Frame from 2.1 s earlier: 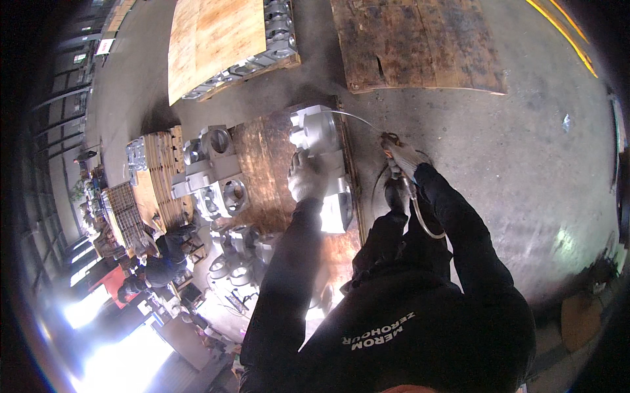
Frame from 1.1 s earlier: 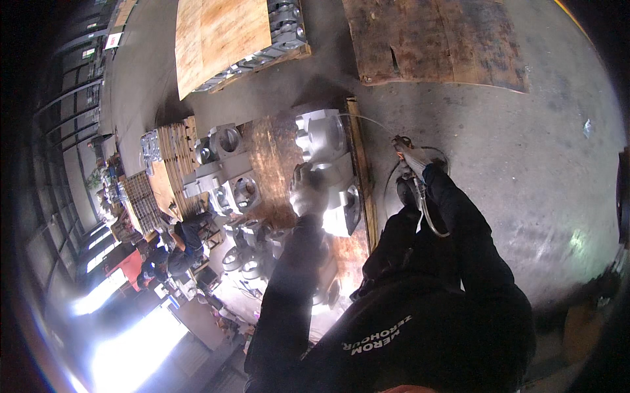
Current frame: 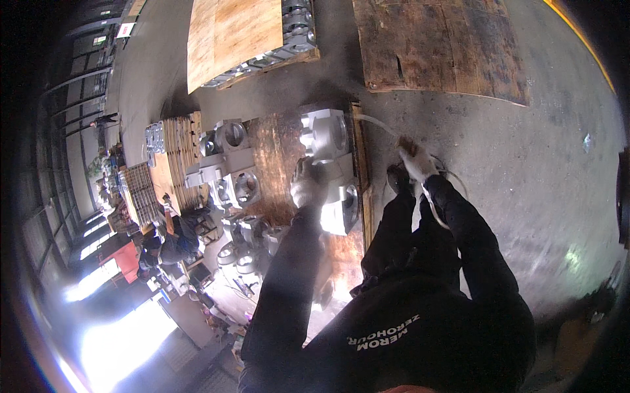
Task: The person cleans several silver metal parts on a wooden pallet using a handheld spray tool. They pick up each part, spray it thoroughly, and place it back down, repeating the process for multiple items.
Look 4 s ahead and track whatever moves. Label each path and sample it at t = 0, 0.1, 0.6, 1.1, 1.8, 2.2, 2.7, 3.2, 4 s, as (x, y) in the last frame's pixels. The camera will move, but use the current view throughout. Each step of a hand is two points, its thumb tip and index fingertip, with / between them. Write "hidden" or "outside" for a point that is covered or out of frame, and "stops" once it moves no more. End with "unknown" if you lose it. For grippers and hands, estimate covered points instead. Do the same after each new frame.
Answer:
air spray gun with long thin nozzle: (406, 146) (409, 150) (393, 150) (361, 150) (389, 199) (360, 206) (372, 200) (445, 186) (395, 204)
silver cast metal housing with two bores: (332, 170) (331, 171) (325, 176) (310, 176) (308, 172) (306, 172) (311, 167) (315, 183) (316, 189)
left hand: (321, 166)/(313, 157) (321, 163)/(314, 155) (323, 188)/(313, 189) (255, 194)/(266, 189) (257, 179)/(266, 174) (254, 177)/(262, 172) (265, 154)/(270, 150) (292, 196)/(289, 186) (309, 226)/(283, 195)
right hand: (398, 153)/(399, 149) (404, 150)/(406, 147) (389, 154)/(387, 148) (356, 150)/(366, 145) (392, 198)/(396, 186) (361, 209)/(366, 194) (374, 215)/(379, 198) (440, 194)/(441, 185) (388, 207)/(391, 209)

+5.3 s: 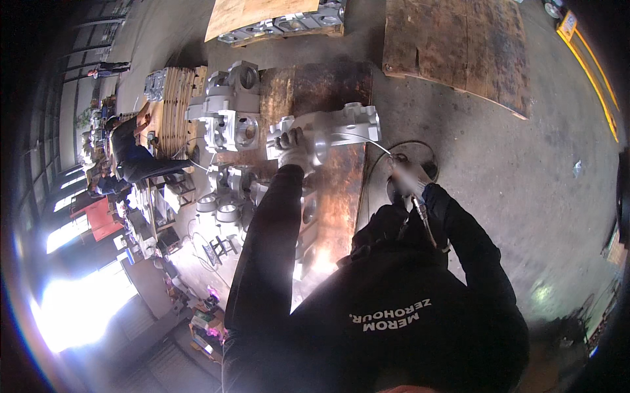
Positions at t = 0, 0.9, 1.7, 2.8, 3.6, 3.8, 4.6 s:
air spray gun with long thin nozzle: (399, 161) (393, 163) (461, 149) (445, 159) (438, 159) (437, 160) (446, 152)
left hand: (313, 170)/(297, 127) (326, 146)/(313, 116) (321, 164)/(308, 127) (314, 168)/(304, 128) stops
right hand: (391, 165)/(394, 173) (392, 167)/(393, 160) (453, 151)/(456, 168) (439, 157)/(440, 171) (435, 156)/(436, 170) (433, 156)/(436, 171) (437, 152)/(436, 156)

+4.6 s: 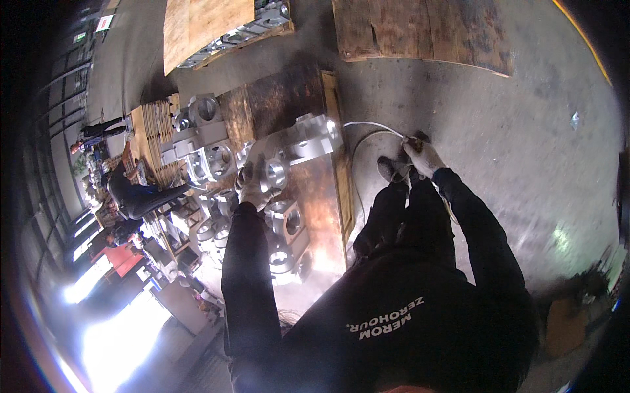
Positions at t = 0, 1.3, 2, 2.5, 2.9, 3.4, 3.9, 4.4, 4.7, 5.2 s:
air spray gun with long thin nozzle: (411, 143) (416, 145) (414, 146) (373, 148) (393, 150) (380, 173) (375, 172) (399, 178) (382, 181) (385, 183)
silver cast metal housing with two bores: (290, 147) (286, 148) (279, 149) (280, 140) (276, 142) (280, 136) (279, 139) (279, 135) (279, 139) (286, 132)
left hand: (277, 193)/(261, 157) (282, 189)/(263, 159) (274, 150)/(268, 153) (278, 137)/(272, 144) (258, 135)/(243, 124) (264, 152)/(232, 147) (271, 150)/(245, 137) (275, 148)/(243, 129) (269, 148)/(244, 134) (270, 141)/(239, 129)
right hand: (400, 146)/(402, 149) (410, 141)/(414, 142) (404, 145)/(406, 141) (368, 163)/(366, 157) (384, 161)/(389, 164) (373, 175)/(376, 180) (369, 171)/(374, 182) (392, 174)/(394, 179) (375, 184)/(379, 180) (379, 184)/(385, 187)

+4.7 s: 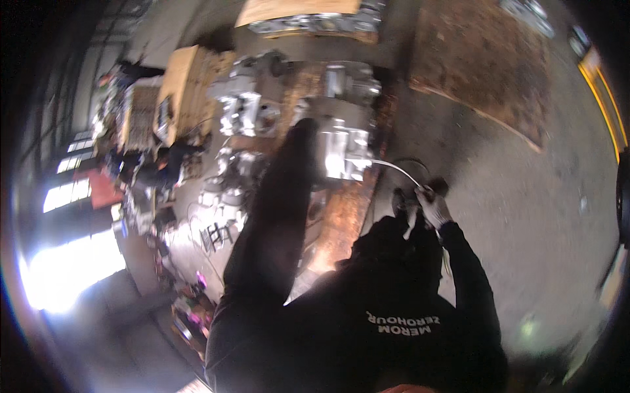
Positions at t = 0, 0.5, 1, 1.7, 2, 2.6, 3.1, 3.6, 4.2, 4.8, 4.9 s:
air spray gun with long thin nozzle: (425, 193) (429, 194) (438, 206) (443, 166) (449, 158) (432, 148) (424, 146) (410, 136) (425, 109) (427, 102) (431, 105)
left hand: (330, 120)/(311, 98) (333, 115)/(307, 92) (340, 116)/(322, 94) (334, 115)/(307, 98) (335, 116)/(303, 95) (332, 124)/(300, 100) (316, 124)/(313, 117) (320, 127)/(305, 117) (323, 126)/(289, 105) (324, 126)/(293, 105) (328, 124)/(295, 104)
right hand: (419, 192)/(421, 191) (426, 192)/(426, 198) (434, 207)/(431, 208) (439, 162)/(440, 168) (438, 153)/(438, 157) (426, 142)/(427, 157) (413, 139)/(412, 153) (408, 133)/(405, 141) (420, 109)/(421, 110) (422, 103)/(424, 104) (424, 108)/(427, 108)

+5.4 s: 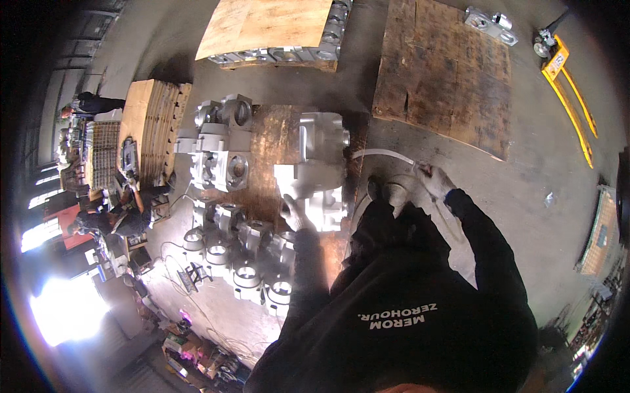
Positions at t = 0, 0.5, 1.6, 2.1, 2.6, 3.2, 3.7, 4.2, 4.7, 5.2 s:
air spray gun with long thin nozzle: (422, 168) (409, 176) (422, 189) (416, 196) (402, 193) (403, 194) (405, 191) (407, 210) (404, 197) (423, 198)
silver cast metal housing with two bores: (319, 174) (315, 175) (324, 170) (329, 168) (328, 172) (328, 172) (324, 171) (329, 173) (334, 162) (330, 168)
left hand: (286, 194)/(279, 202) (278, 190)/(297, 177) (294, 163)/(281, 144) (307, 178)/(297, 139) (308, 179)/(297, 142) (310, 160)/(306, 138) (308, 167)/(303, 139) (308, 173)/(305, 137) (315, 159)/(310, 126) (311, 166)/(312, 133)
right hand: (419, 167)/(420, 171) (405, 175)/(404, 174) (418, 186)/(413, 187) (411, 197)/(411, 197) (397, 191)/(399, 205) (395, 194)/(396, 200) (395, 193)/(397, 201) (404, 209)/(404, 215) (397, 198)/(399, 211) (411, 193)/(411, 203)

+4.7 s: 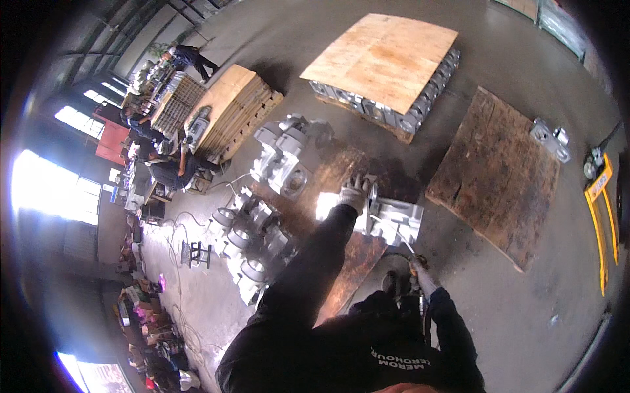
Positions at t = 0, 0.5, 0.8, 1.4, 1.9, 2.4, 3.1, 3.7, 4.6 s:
air spray gun with long thin nozzle: (418, 262) (435, 267) (423, 273) (415, 248) (433, 251) (419, 232) (414, 248) (413, 244) (404, 228)
left hand: (358, 204)/(365, 176) (352, 209)/(364, 183) (352, 217)/(362, 184) (346, 214)/(361, 183) (349, 210)/(359, 183) (349, 214)/(355, 183) (348, 218)/(351, 183) (347, 217)/(351, 183) (355, 207)/(360, 179)
right hand: (413, 261)/(410, 273) (427, 259)/(423, 269) (423, 267)/(422, 277) (410, 247)/(411, 261) (421, 248)/(419, 260) (414, 225)/(412, 241) (412, 245)/(410, 255) (408, 237)/(407, 253) (399, 233)/(411, 228)

